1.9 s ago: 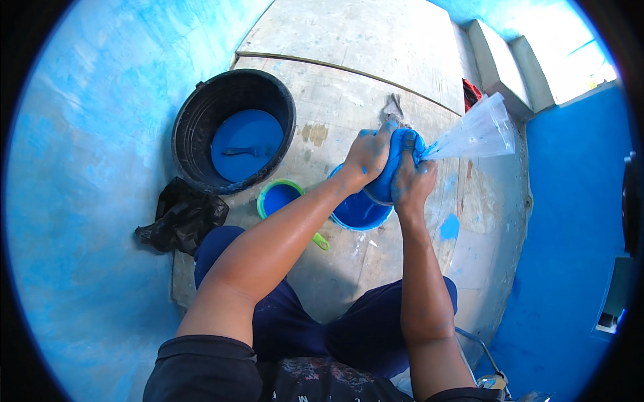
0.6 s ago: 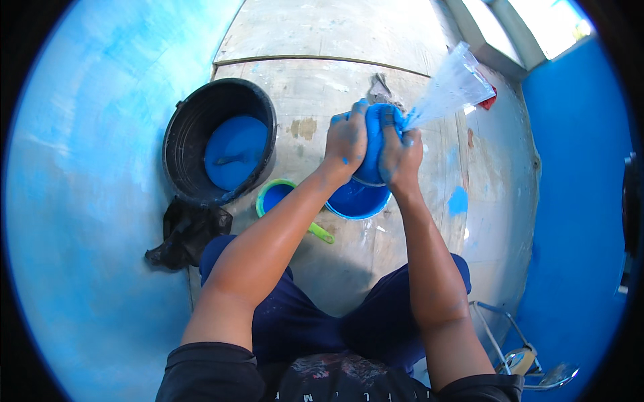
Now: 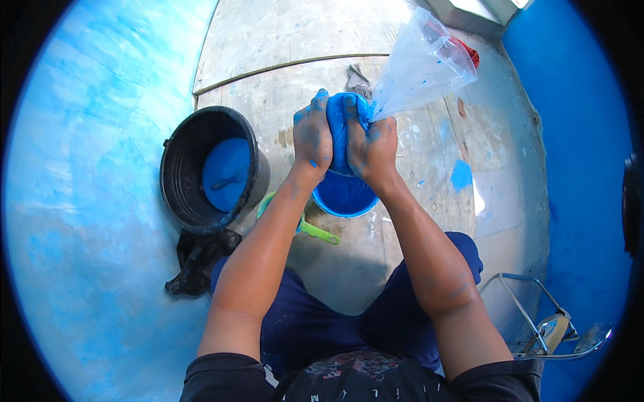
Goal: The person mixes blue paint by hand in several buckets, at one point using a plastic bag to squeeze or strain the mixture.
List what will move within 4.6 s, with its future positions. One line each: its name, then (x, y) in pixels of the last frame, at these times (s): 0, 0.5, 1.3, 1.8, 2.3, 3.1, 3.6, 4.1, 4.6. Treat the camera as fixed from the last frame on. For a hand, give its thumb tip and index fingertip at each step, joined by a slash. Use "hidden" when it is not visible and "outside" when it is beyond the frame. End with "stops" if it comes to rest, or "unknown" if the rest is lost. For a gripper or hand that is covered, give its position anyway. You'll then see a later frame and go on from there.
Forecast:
clear plastic bag of blue paint: (352, 117) (350, 116) (355, 118) (349, 129) (357, 131) (345, 132) (359, 127) (358, 126) (361, 121)
left hand: (319, 97)/(336, 119) (338, 105)/(346, 115) (340, 102)/(344, 118) (352, 124)/(346, 114) (346, 112)/(349, 123) (350, 131)/(349, 119) (351, 123)/(348, 120) (347, 111)/(336, 118) (337, 110)/(351, 117)
right hand: (347, 106)/(351, 126) (346, 106)/(350, 113) (349, 123)/(351, 113) (357, 121)/(364, 101) (350, 124)/(349, 115) (349, 122)/(351, 109) (366, 114)/(355, 115) (364, 115)/(359, 101) (352, 110)/(356, 104)

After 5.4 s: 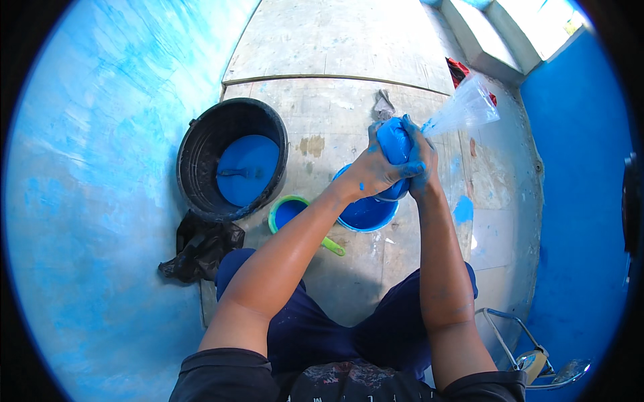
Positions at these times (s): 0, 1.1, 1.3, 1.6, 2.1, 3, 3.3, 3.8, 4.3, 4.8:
clear plastic bag of blue paint: (396, 144) (393, 146) (392, 146) (390, 146) (387, 144) (391, 142) (391, 142) (388, 143) stops
left hand: (421, 170)/(400, 140) (401, 176)/(399, 155) (404, 172)/(399, 160) (400, 171)/(393, 161) (386, 164)/(381, 155) (384, 163)/(375, 154) (386, 165)/(377, 154) (382, 161)/(378, 154) (380, 180)/(376, 168) (388, 183)/(378, 174)
right hand: (410, 123)/(398, 124) (402, 123)/(398, 121) (401, 123)/(397, 121) (401, 123)/(397, 122) (403, 121)/(392, 126) (407, 120)/(386, 127) (407, 120)/(385, 129) (399, 122)/(384, 128) (373, 139)/(379, 135) (390, 135)/(389, 146)

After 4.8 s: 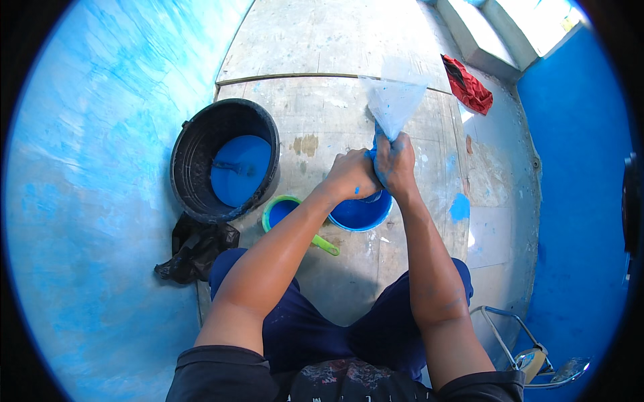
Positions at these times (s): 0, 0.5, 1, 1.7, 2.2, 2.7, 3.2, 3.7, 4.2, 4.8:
clear plastic bag of blue paint: (378, 146) (388, 152) (388, 153) (388, 152) (388, 155) (383, 155) (378, 156) (378, 155) (387, 150) (374, 173)
left hand: (381, 182)/(372, 173) (383, 179)/(376, 171) (384, 174)/(378, 172) (380, 172)/(375, 175) (375, 170)/(376, 165) (378, 176)/(378, 171) (370, 173)/(374, 174) (366, 175)/(370, 174) (374, 169)/(375, 162) (328, 178)/(338, 173)
right hand: (383, 134)/(382, 145) (402, 111)/(396, 139) (401, 112)/(404, 139) (395, 112)/(400, 139) (418, 106)/(407, 139) (401, 109)/(396, 141) (397, 112)/(390, 138) (399, 110)/(391, 137) (399, 117)/(389, 138) (412, 136)/(407, 152)

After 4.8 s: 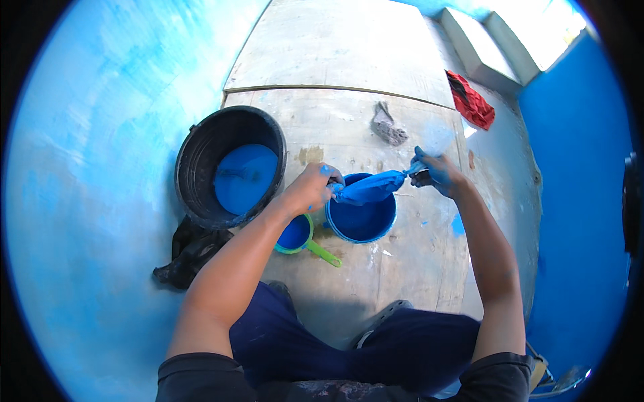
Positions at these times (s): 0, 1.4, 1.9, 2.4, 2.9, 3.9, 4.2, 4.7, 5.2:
clear plastic bag of blue paint: (378, 185) (360, 177) (355, 176) (364, 181) (360, 179) (349, 178) (351, 178) (357, 179) (358, 189)
left hand: (332, 188)/(342, 184) (356, 188)/(357, 188) (352, 192)/(354, 189) (349, 206)/(348, 206) (360, 185)/(357, 191) (350, 189)/(347, 190) (351, 190)/(350, 195) (349, 201)/(350, 196) (342, 204)/(340, 200)
right hand: (416, 149)/(411, 164) (375, 152)/(373, 154) (374, 146)/(371, 149) (377, 137)/(371, 150) (367, 148)/(366, 150) (367, 141)/(361, 144) (369, 142)/(364, 143) (377, 141)/(374, 144) (369, 193)/(353, 165)

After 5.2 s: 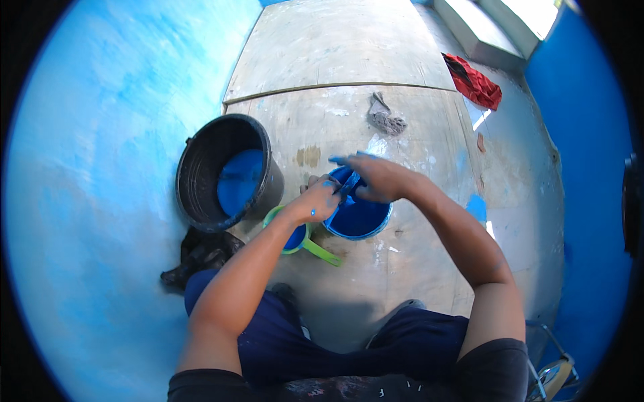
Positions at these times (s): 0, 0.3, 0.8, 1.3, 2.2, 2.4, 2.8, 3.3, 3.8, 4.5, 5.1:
clear plastic bag of blue paint: (351, 182) (347, 190) (352, 187) (364, 197) (364, 192) (369, 192) (364, 188) (357, 190) (354, 188) (368, 191) (371, 193)
left hand: (337, 199)/(336, 196) (346, 198)/(342, 185) (340, 201)/(336, 183) (338, 185)/(345, 176) (345, 193)/(349, 180) (356, 202)/(355, 182) (354, 197)/(354, 189) (350, 199)/(350, 193) (351, 198)/(353, 192) (346, 190)/(350, 183) (351, 187)/(354, 183)
right hand: (360, 185)/(340, 157) (360, 191)/(352, 184) (367, 187)/(368, 196) (353, 170)/(350, 197) (364, 178)/(379, 192) (365, 176)/(382, 189) (362, 182)/(374, 187) (357, 181)/(365, 192) (350, 175)/(356, 189) (363, 190)/(373, 187) (381, 203)/(380, 201)

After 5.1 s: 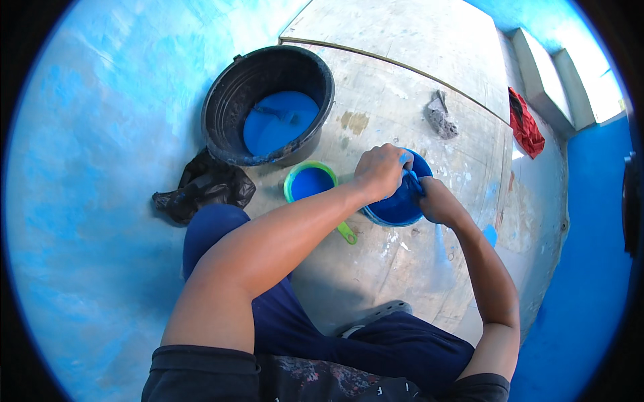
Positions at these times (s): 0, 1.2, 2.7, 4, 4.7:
clear plastic bag of blue paint: (414, 184) (400, 175) (407, 200) (400, 198) (406, 195)
left hand: (399, 170)/(403, 168) (391, 183)/(400, 160) (413, 216)/(411, 224) (393, 217)/(398, 221) (391, 198)/(399, 210)
right hand: (417, 198)/(417, 195) (413, 180)/(415, 177) (411, 182)/(395, 184) (395, 201)/(389, 207) (405, 193)/(399, 202)

